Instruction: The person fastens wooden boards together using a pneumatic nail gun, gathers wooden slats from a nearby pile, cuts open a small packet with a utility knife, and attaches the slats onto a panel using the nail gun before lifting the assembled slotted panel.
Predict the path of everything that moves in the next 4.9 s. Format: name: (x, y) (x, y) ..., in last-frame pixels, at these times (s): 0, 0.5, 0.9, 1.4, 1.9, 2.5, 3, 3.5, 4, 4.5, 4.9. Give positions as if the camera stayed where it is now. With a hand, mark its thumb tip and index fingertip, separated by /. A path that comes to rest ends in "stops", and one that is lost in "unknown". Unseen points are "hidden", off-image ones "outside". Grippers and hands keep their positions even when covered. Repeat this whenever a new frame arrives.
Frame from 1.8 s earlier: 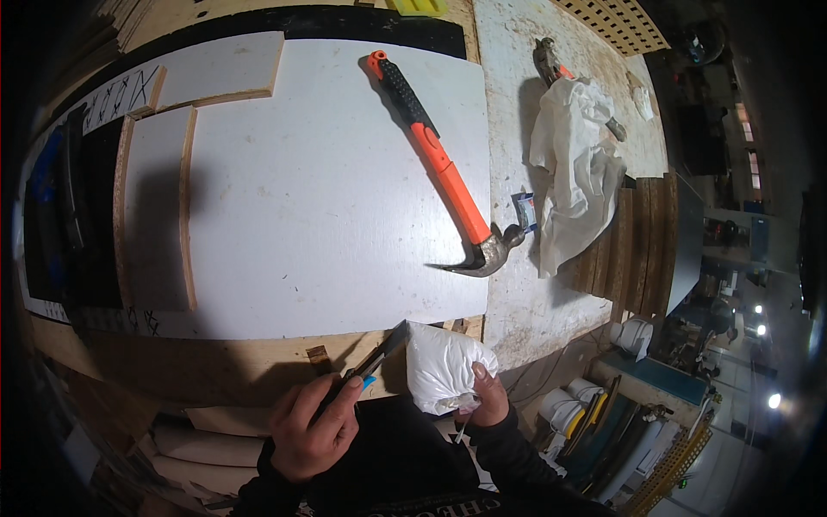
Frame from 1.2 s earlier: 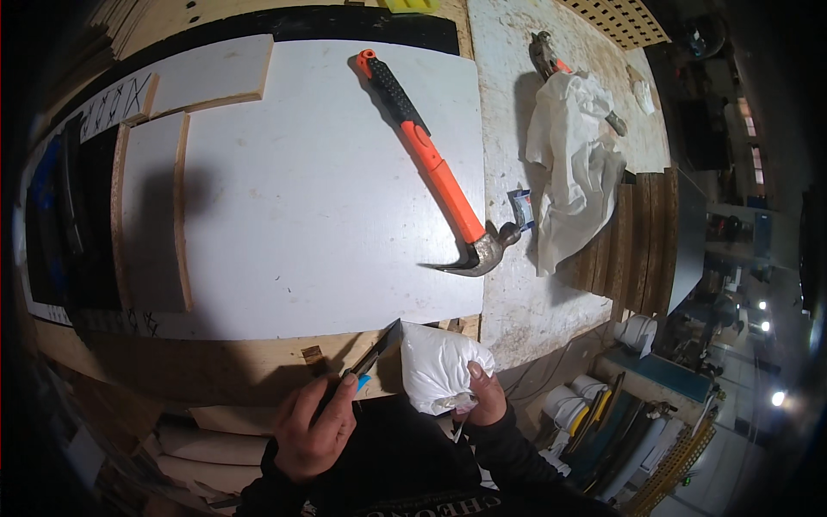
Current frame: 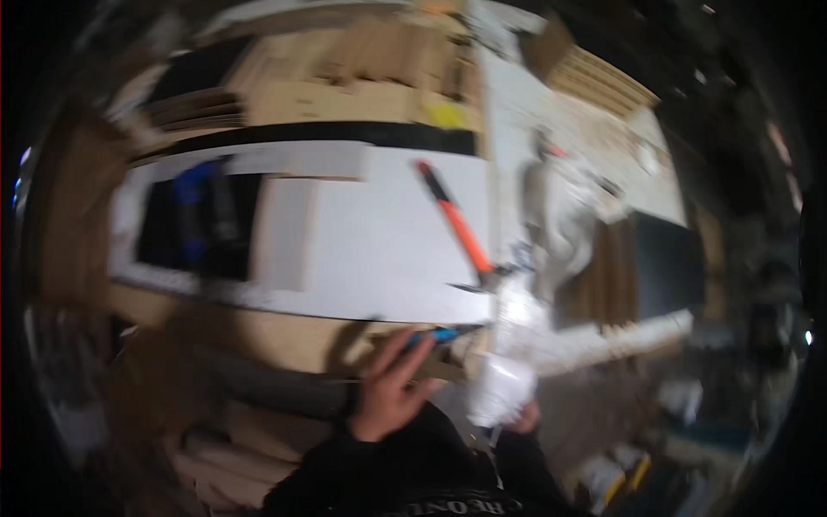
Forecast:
white plastic glue bag: (500, 389) (335, 393) (123, 380) (129, 380) (110, 284) (264, 372) (267, 357) (269, 352) (258, 358) (256, 361) (243, 342)
wooden slat: hidden hidden hidden hidden (215, 312) (348, 345) (339, 303) (334, 293) (327, 296) (320, 294) (318, 293)
left hand: (425, 387)/(421, 346) (289, 390)/(335, 329) (108, 389)/(115, 344) (120, 373)/(133, 351) (85, 273)/(114, 240) (240, 394)/(267, 281) (267, 390)/(262, 306) (272, 383)/(266, 311) (265, 389)/(261, 322) (265, 390)/(261, 330) (256, 379)/(243, 305)
right hand: (528, 388)/(497, 370) (362, 498)/(356, 451) (125, 309)/(118, 296) (111, 255)/(107, 253) (212, 279)/(225, 242) (387, 311)/(365, 266) (368, 260)/(354, 224) (358, 252)/(344, 217) (349, 253)/(337, 219) (344, 250)/(332, 218) (341, 249)/(329, 217)

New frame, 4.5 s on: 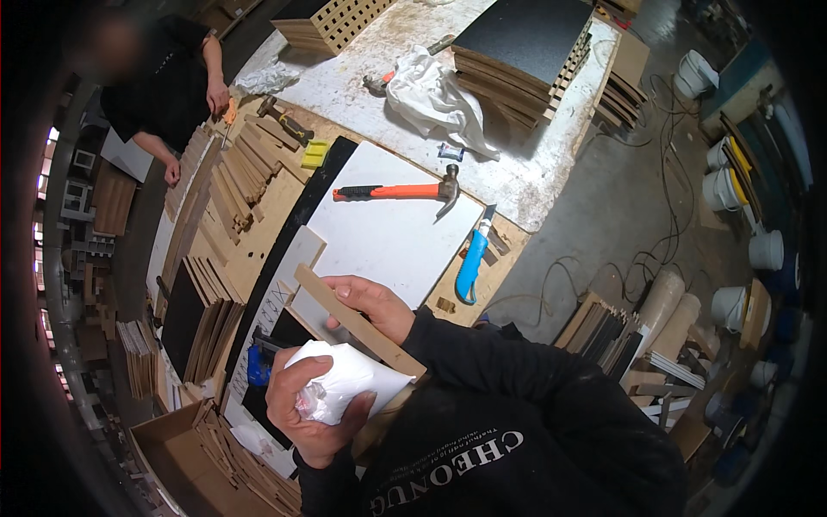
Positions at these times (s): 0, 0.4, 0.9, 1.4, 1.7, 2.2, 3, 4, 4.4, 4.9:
white plastic glue bag: (342, 381) (327, 380) (300, 369) (309, 380) (312, 379) (292, 368) (240, 341) (205, 272) (199, 201) (201, 175)
wooden slat: (360, 323) (360, 324) (358, 330) (353, 331) (354, 333) (354, 335) (364, 346) (307, 253) (303, 186) (341, 235)
left hand: (371, 394)/(322, 363) (357, 392)/(305, 362) (321, 377)/(272, 353) (337, 393)/(285, 363) (341, 392)/(290, 364) (315, 375)/(272, 353) (246, 343)/(213, 328) (184, 278)/(193, 252) (179, 209)/(185, 189) (180, 187)/(196, 171)
right hand: (340, 290)/(319, 285) (338, 292)/(319, 287) (336, 298)/(315, 296) (332, 300)/(311, 296) (331, 301)/(310, 299) (332, 305)/(310, 303) (338, 319)/(315, 320) (311, 226)/(300, 214) (313, 187)/(315, 166) (331, 211)/(329, 208)

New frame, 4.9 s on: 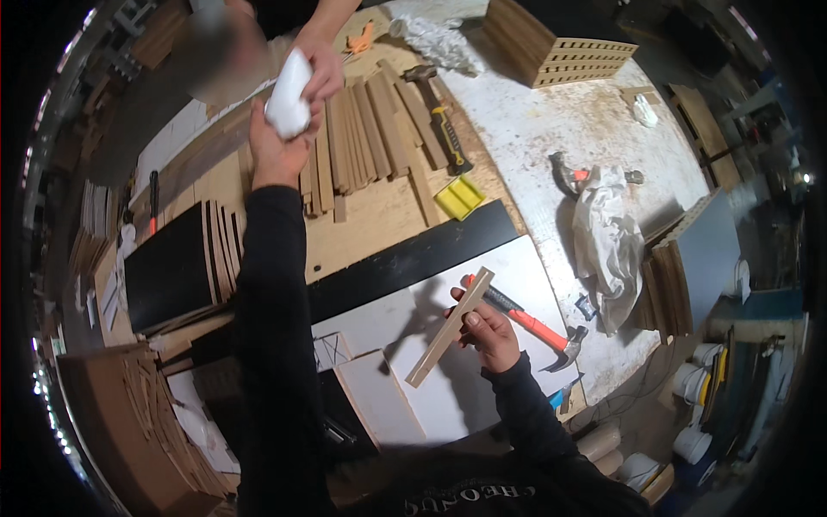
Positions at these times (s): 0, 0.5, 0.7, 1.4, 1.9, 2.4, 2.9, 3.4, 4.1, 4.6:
white plastic glue bag: (289, 96) (279, 78) (275, 70) (260, 45) stops
wooden slat: (450, 327) (356, 272) (360, 279) (350, 277) stops
blue pneumatic nail gun: (332, 429) (332, 429) (332, 429) (287, 394) (219, 485) (221, 506) (226, 507) (208, 499) (190, 442) (214, 445)
left hand: (258, 101)/(294, 94) (310, 423)/(338, 398) (328, 467)/(360, 441) (305, 411)/(277, 413) (247, 500)/(217, 495) (237, 508)/(229, 504) (238, 512)/(234, 505) (221, 507)/(212, 494) (200, 453)/(199, 446) (223, 459)/(216, 445)
right hand: (472, 313)/(457, 292) (348, 261)/(352, 253) (344, 271)/(345, 266) (388, 434)/(378, 419) (387, 441)/(385, 417) (389, 408)/(398, 392) (268, 447)/(251, 439) (266, 446)/(251, 438) (381, 383)/(381, 365) (372, 398)/(373, 379)

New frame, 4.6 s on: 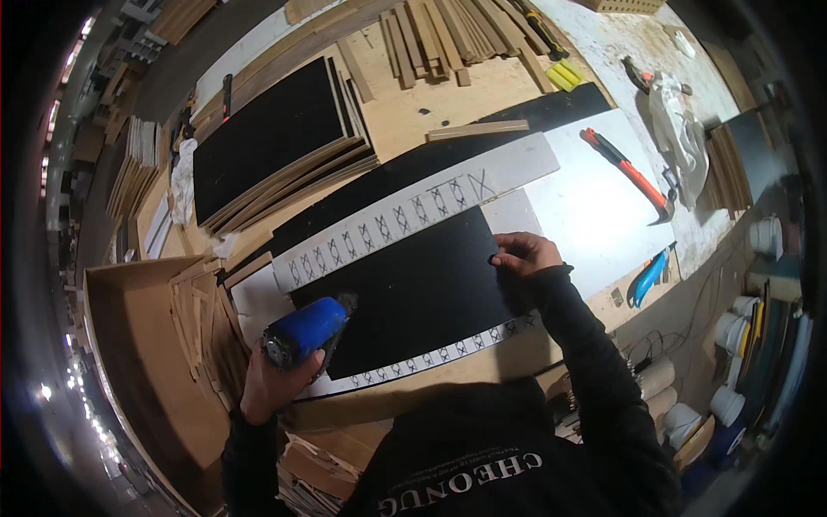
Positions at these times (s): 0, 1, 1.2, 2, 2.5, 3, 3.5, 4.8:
blue pneumatic nail gun: (309, 332) (379, 347) (423, 388) (401, 422) (324, 411) (156, 474) (366, 268) (386, 244)
left hand: (317, 356)/(305, 341) (314, 431)/(293, 389) (377, 421)/(335, 383) (269, 438)/(267, 379) (376, 445)/(330, 410) (195, 470)/(182, 450) (355, 315)/(330, 294) (385, 272)/(360, 261)
right hand: (499, 261)/(498, 240) (382, 412)/(376, 368) (429, 436)/(422, 395) (422, 463)/(412, 434) (372, 448)/(348, 422) (504, 271)/(508, 243) (494, 260)/(490, 247) (498, 258)/(493, 246)

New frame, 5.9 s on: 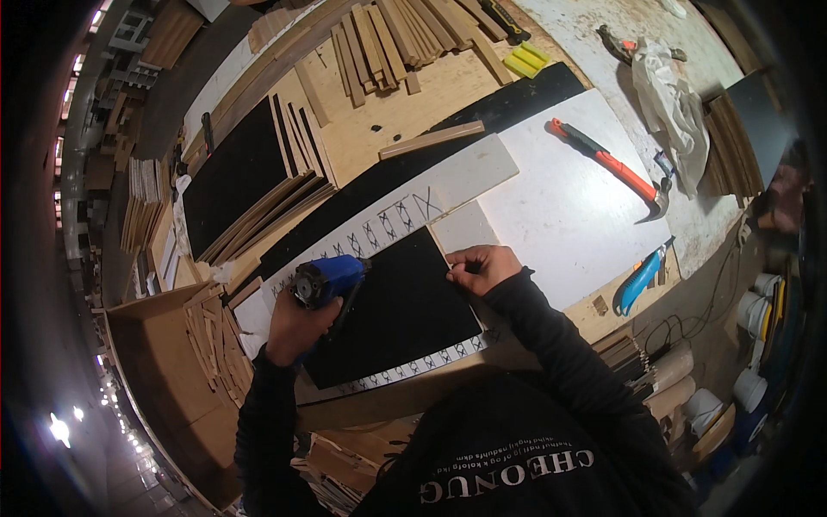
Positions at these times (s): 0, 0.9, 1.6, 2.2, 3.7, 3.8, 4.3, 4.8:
blue pneumatic nail gun: (331, 282) (345, 272) (363, 260) (380, 246) (290, 403) stops
left hand: (339, 302)/(327, 295) (354, 294)/(341, 295) (374, 280)/(361, 279) (393, 266)/(380, 271) (299, 412)/(300, 412) (300, 411)/(300, 408) stops
right hand: (457, 273)/(453, 260) (456, 275)/(451, 265) (454, 272)/(449, 266) (455, 270)/(450, 262) (484, 277)/(483, 251) stops

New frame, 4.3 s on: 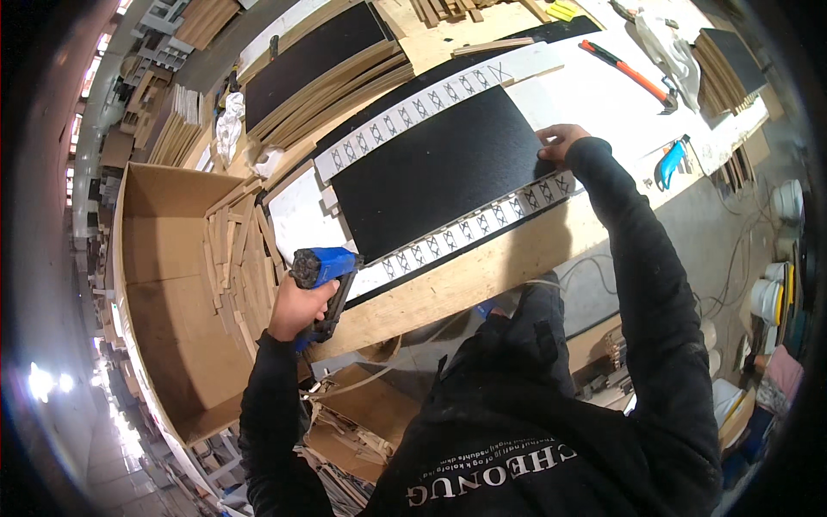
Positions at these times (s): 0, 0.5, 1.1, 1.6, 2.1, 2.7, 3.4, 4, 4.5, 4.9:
blue pneumatic nail gun: (327, 270) (332, 267) (344, 261) (358, 253) (372, 242) (388, 231) (412, 213) (432, 202) (452, 193) (460, 186)
left hand: (336, 284)/(335, 281) (342, 281)/(342, 278) (355, 277)/(352, 272) (366, 269)/(360, 272) (380, 259)/(372, 261) (397, 249)/(389, 242) (426, 232)/(416, 234) (446, 224)/(434, 214) (464, 213)/(451, 212) (472, 205)/(460, 202)
right hand: (543, 153)/(539, 136) (542, 154)/(538, 137) (536, 155)/(534, 137) (533, 154)/(530, 138) (536, 155)/(532, 137) (530, 157)/(528, 139) (527, 160)/(525, 141) (525, 160)/(522, 142) stops

